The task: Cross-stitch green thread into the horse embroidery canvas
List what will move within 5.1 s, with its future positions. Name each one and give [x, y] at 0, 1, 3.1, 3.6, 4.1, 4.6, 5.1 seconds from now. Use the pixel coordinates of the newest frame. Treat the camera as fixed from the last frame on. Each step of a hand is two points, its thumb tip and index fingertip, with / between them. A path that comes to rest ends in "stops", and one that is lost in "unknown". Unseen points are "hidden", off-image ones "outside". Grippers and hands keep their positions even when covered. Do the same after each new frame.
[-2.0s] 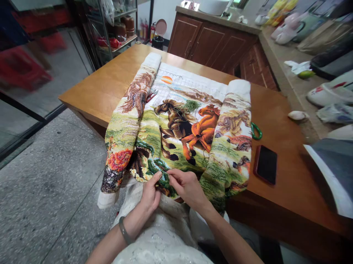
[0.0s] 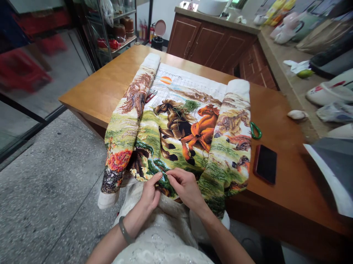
needle with green thread: [165, 173] [166, 173] hidden hidden [226, 166] [165, 173] [164, 172]
left hand: [161, 172]/[159, 172] [161, 172]/[159, 171] [161, 173]/[158, 164] [161, 174]/[158, 166] [161, 172]/[158, 166] [161, 174]/[158, 170] [160, 173]/[157, 171]

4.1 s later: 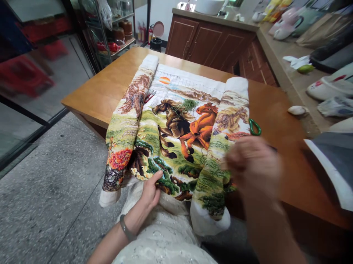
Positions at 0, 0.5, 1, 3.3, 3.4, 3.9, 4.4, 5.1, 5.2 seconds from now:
needle with green thread: [224, 161] [165, 171] [164, 171] [210, 192] [175, 169] [164, 170] stops
right hand: [230, 139]/[224, 149] [169, 173]/[163, 176] [168, 172]/[163, 175] [186, 170]/[183, 174] [177, 172]/[176, 175] [168, 172]/[163, 178] [167, 172]/[163, 177] [167, 171]/[163, 174] [168, 169]/[163, 174]

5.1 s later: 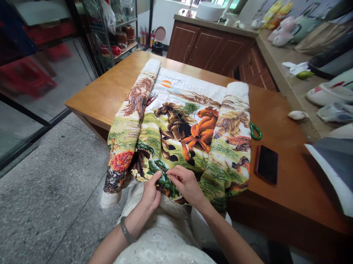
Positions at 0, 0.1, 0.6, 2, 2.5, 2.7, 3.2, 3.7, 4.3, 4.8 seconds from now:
needle with green thread: [165, 173] [166, 173] [166, 173] [240, 141] [163, 171] [162, 171] [162, 172] [162, 171] [162, 171] [195, 187]
right hand: [169, 173]/[164, 177] [169, 172]/[164, 177] [168, 172]/[164, 177] [239, 140]/[238, 150] [166, 173]/[159, 176] [166, 173]/[158, 177] [164, 173]/[159, 176] [166, 172]/[160, 177] [167, 172]/[160, 175] [180, 181]/[176, 187]

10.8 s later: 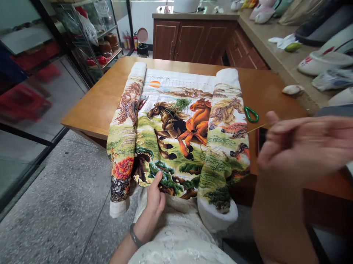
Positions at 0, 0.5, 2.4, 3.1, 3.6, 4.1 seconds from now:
horse embroidery canvas: [175, 133] [175, 134] hidden [172, 132] [168, 132] [175, 138]

